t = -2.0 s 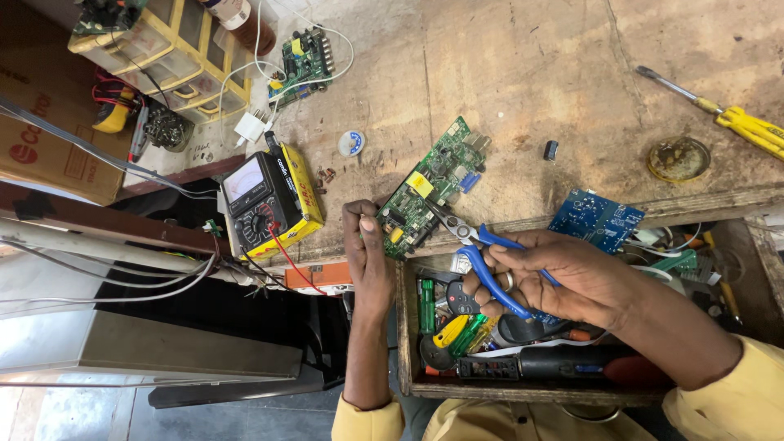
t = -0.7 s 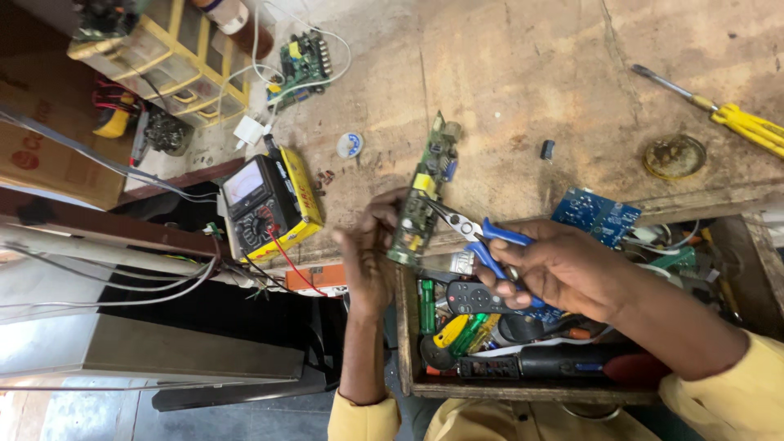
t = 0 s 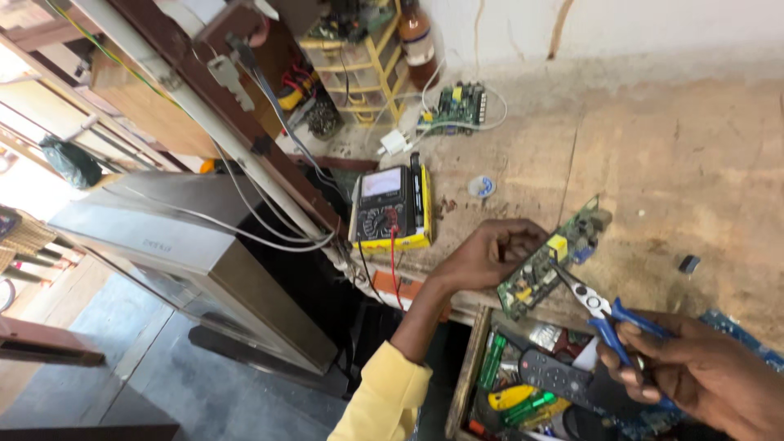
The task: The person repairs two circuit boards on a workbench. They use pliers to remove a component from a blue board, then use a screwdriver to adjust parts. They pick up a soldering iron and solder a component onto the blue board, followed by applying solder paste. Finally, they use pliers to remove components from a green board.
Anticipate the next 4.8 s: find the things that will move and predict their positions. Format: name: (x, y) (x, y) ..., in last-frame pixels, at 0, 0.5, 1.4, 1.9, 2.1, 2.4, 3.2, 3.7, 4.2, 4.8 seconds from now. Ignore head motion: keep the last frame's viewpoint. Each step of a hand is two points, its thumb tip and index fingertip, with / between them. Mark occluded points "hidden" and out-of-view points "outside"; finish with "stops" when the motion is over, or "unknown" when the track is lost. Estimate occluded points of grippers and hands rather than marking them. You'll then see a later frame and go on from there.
green circuit board with black backing plate: (554, 256) (555, 255) (558, 258) (562, 253) (555, 256) (557, 257) (562, 240) (554, 235) (556, 240) (558, 245)
blue-handled long-nose pliers: (609, 317) (614, 316) (625, 318) (623, 304) (613, 305) (614, 295) (630, 277) (621, 276) (616, 280) (633, 293)
left hand: (529, 266)/(547, 245) (536, 261)/(548, 251) (540, 261)/(551, 249) (541, 244)/(557, 245) (541, 249)/(554, 246) (545, 248)/(555, 252) (547, 228)/(556, 219) (535, 223)/(551, 212) (547, 213)/(571, 224) (553, 219)/(570, 225)
right hand: (624, 321)/(617, 337) (628, 327)/(620, 345) (631, 323)/(626, 341) (611, 324)/(629, 346) (614, 334)/(632, 326) (644, 342)/(644, 311) (674, 315)/(656, 274) (643, 307)/(639, 278) (644, 314)/(632, 279) (645, 300)/(619, 317)

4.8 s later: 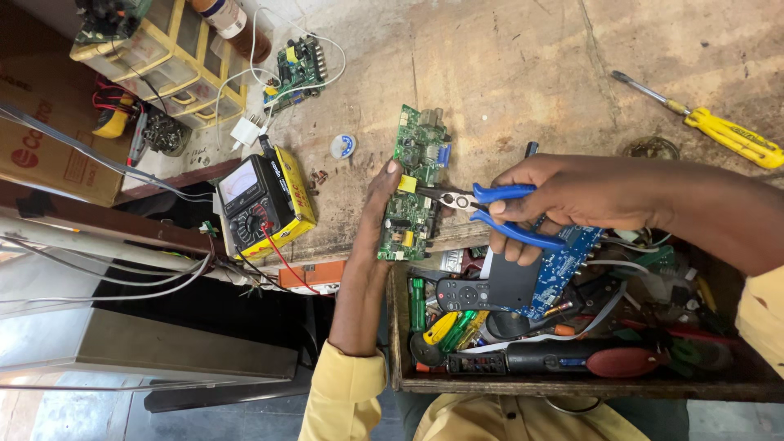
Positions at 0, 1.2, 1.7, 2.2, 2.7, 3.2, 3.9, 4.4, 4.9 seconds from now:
green circuit board with black backing plate: (414, 185) (420, 189) (424, 190) (422, 187) (430, 183) (423, 181) (419, 183) (455, 196) (448, 181)
blue-handled long-nose pliers: (484, 205) (492, 186) (492, 183) (479, 202) (497, 202) (491, 202) (496, 199) (501, 180) (503, 167)
left hand: (393, 164)/(420, 158) (413, 153)/(444, 161) (419, 150)/(445, 161) (407, 144)/(442, 157) (422, 177)/(434, 174) (416, 176)/(433, 159) (414, 187)/(428, 174) (396, 176)/(401, 183) (356, 183)/(360, 179)
right hand: (491, 208)/(485, 230) (501, 197)/(507, 206) (499, 194)/(510, 207) (482, 221)/(505, 232) (497, 221)/(512, 229) (492, 221)/(502, 226) (494, 222)/(493, 220) (477, 223)/(501, 208) (486, 222)/(506, 201)

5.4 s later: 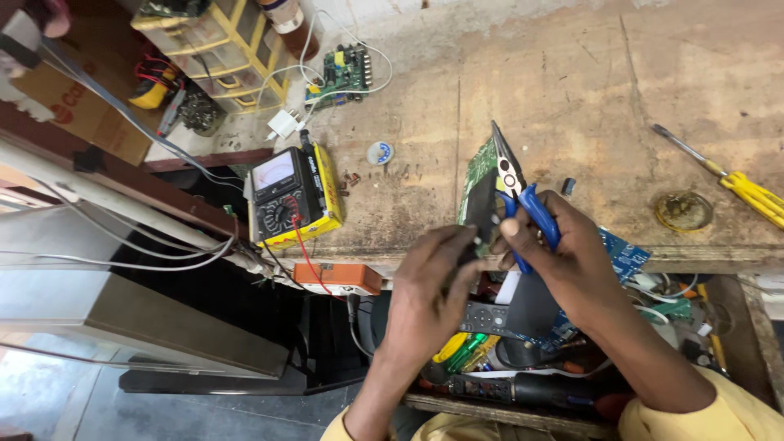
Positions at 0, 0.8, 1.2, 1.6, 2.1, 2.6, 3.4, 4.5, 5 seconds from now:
green circuit board with black backing plate: (483, 198) (427, 185) (433, 187) (440, 190) (444, 184) (449, 182) (451, 182) (464, 188) (471, 188)
blue-handled long-nose pliers: (517, 197) (441, 272) (460, 257) (466, 256) (464, 266) (468, 265) (471, 266) (492, 270) (496, 272)
left hand: (475, 263)/(467, 227) (388, 234)/(383, 209) (399, 238)/(392, 212) (405, 240)/(401, 217) (408, 242)/(403, 220) (413, 242)/(409, 220) (416, 245)/(412, 222) (417, 243)/(424, 231) (428, 261)/(429, 235)
right hand: (509, 228)/(511, 226) (454, 274)/(433, 277) (457, 274)/(457, 271) (479, 296)/(482, 262) (480, 303)/(480, 266) (487, 303)/(483, 264) (493, 308)/(481, 266) (540, 309)/(510, 270) (537, 317)/(515, 279)

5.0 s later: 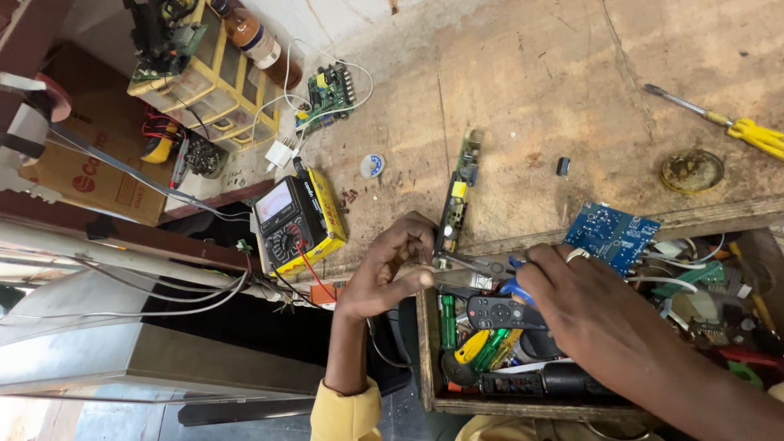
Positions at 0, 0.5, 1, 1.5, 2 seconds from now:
green circuit board with black backing plate: (458, 198) (449, 197) (449, 181) (441, 192) (441, 192)
blue-handled long-nose pliers: (508, 274) (512, 273) (508, 258) (629, 248) (728, 339)
left hand: (434, 276)/(429, 251) (446, 271)/(431, 255) (445, 257)/(415, 261) (408, 240)/(401, 238) (422, 238)/(409, 213)
right hand: (560, 314)/(529, 279) (562, 312)/(534, 276) (564, 298)/(535, 272) (629, 287)/(636, 272) (713, 360)/(716, 330)

